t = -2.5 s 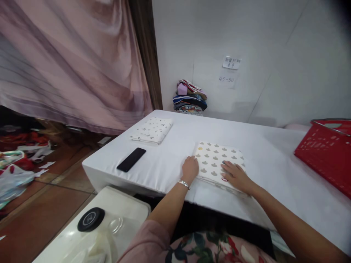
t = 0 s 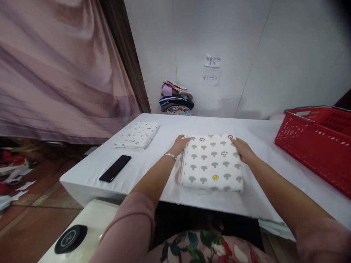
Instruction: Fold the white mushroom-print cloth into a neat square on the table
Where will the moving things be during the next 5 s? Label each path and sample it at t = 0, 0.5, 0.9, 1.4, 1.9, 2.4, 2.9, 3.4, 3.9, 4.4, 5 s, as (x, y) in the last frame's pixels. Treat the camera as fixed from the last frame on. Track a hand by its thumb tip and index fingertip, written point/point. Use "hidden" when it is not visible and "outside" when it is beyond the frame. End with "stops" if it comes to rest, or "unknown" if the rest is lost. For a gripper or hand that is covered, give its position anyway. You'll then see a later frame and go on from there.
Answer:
white mushroom-print cloth: (212, 161) (210, 162) (208, 162) (207, 162) (207, 162) stops
left hand: (190, 139)/(184, 136) (191, 148)/(186, 142) (188, 154)/(183, 151) (190, 162)/(185, 164) (189, 165)/(185, 167) (189, 166)/(186, 168) (188, 166)/(188, 165) (188, 166)/(189, 165) (188, 166)/(189, 166) (188, 166)/(190, 164) (186, 163)/(188, 166)
right hand: (230, 140)/(227, 139) (222, 152)/(226, 144) (218, 159)/(218, 153) (214, 163)/(213, 159) (192, 148)/(192, 151) (188, 151)/(190, 155) (187, 154)/(189, 155) (188, 157)/(188, 156) (188, 158)/(187, 157) (187, 157)/(188, 155) (188, 156)/(189, 153)

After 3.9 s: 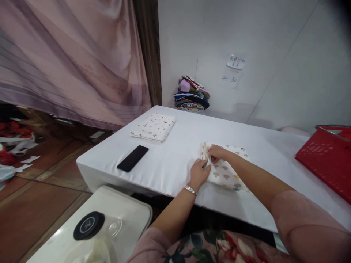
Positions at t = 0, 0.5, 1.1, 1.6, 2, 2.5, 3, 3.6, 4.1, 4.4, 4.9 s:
left hand: (209, 166)/(210, 166) (209, 166)/(210, 164) (207, 163)/(209, 166) (207, 164)/(209, 167) (206, 164)/(208, 169) (206, 165)/(204, 170) (203, 164)/(202, 164) (202, 165)/(203, 165) (202, 164)/(204, 165) (217, 166)/(215, 157) (216, 168)/(212, 158)
right hand: (208, 158)/(208, 157) (206, 156)/(208, 155) (208, 155)/(209, 153) (206, 155)/(208, 155) (206, 154)/(206, 153) (207, 152)/(205, 152) (204, 147)/(202, 144) (204, 146)/(201, 143) (211, 151)/(211, 144) (211, 153)/(211, 147) (216, 151)/(216, 144)

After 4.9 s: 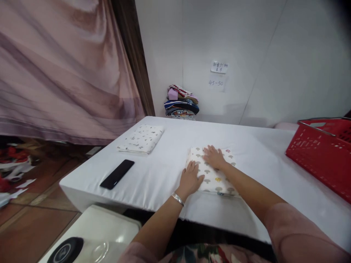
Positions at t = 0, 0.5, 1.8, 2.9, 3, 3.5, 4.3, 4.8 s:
left hand: (202, 176)/(199, 165) (203, 177)/(199, 165) (203, 177)/(199, 165) (213, 159)/(208, 151) (212, 159)/(206, 150) (207, 155)/(203, 149) (197, 183)/(191, 178) (197, 186)/(191, 185)
right hand: (203, 157)/(204, 150) (196, 151)/(196, 147) (196, 153)/(197, 146) (218, 180)/(217, 170) (219, 180)/(217, 170) (221, 179)/(219, 170) (239, 178)/(240, 170) (238, 181)/(238, 173)

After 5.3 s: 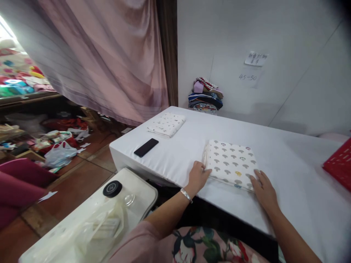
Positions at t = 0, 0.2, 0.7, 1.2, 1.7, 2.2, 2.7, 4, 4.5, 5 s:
left hand: (209, 170)/(204, 170) (207, 169)/(204, 171) (213, 166)/(213, 161) (221, 164)/(219, 159) (220, 157)/(217, 149) (233, 153)/(231, 146) (235, 153)/(232, 146) (231, 155)/(227, 148) (219, 156)/(216, 148) (210, 156)/(204, 154)
right hand: (252, 177)/(253, 171) (251, 177)/(252, 171) (246, 175)/(247, 167) (225, 184)/(223, 170) (224, 182)/(223, 169) (220, 182)/(218, 169) (219, 182)/(218, 168) (219, 183)/(218, 169) (236, 169)/(237, 163) (250, 165)/(256, 161)

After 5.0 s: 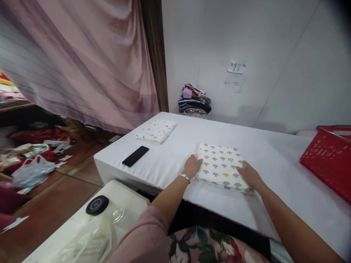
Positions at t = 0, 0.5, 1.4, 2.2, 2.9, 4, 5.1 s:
white mushroom-print cloth: (220, 165) (224, 168) (231, 169) (230, 167) (230, 167) (230, 168) (226, 169)
left hand: (201, 160)/(196, 159) (212, 171)/(205, 166) (208, 158)/(205, 161) (207, 156)/(204, 157) (203, 153)/(201, 156) (209, 161)/(203, 152) (208, 174)/(203, 163)
right hand: (239, 166)/(244, 162) (235, 167)/(235, 159) (212, 190)/(209, 178) (211, 191)/(209, 177) (208, 193)/(207, 177) (226, 184)/(224, 172) (238, 179)/(238, 172)

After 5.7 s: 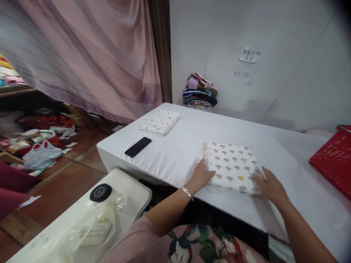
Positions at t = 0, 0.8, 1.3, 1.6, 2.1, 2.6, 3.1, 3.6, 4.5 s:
white mushroom-print cloth: (231, 166) (244, 164) (245, 165) (245, 165) (245, 165) (245, 165) (245, 166) (247, 166) (247, 164)
left hand: (214, 172)/(208, 162) (212, 161)/(215, 154) (210, 156)/(215, 155) (210, 156)/(214, 152) (216, 163)/(215, 168) (217, 162)/(216, 166) (209, 150)/(208, 151) (217, 165)/(217, 166) (221, 160)/(218, 159)
right hand: (252, 174)/(258, 168) (245, 184)/(243, 175) (241, 195)/(237, 184) (240, 195)/(238, 184) (239, 187)/(237, 181) (238, 190)/(236, 181) (239, 193)/(235, 182) (264, 199)/(256, 186) (261, 186)/(258, 181)

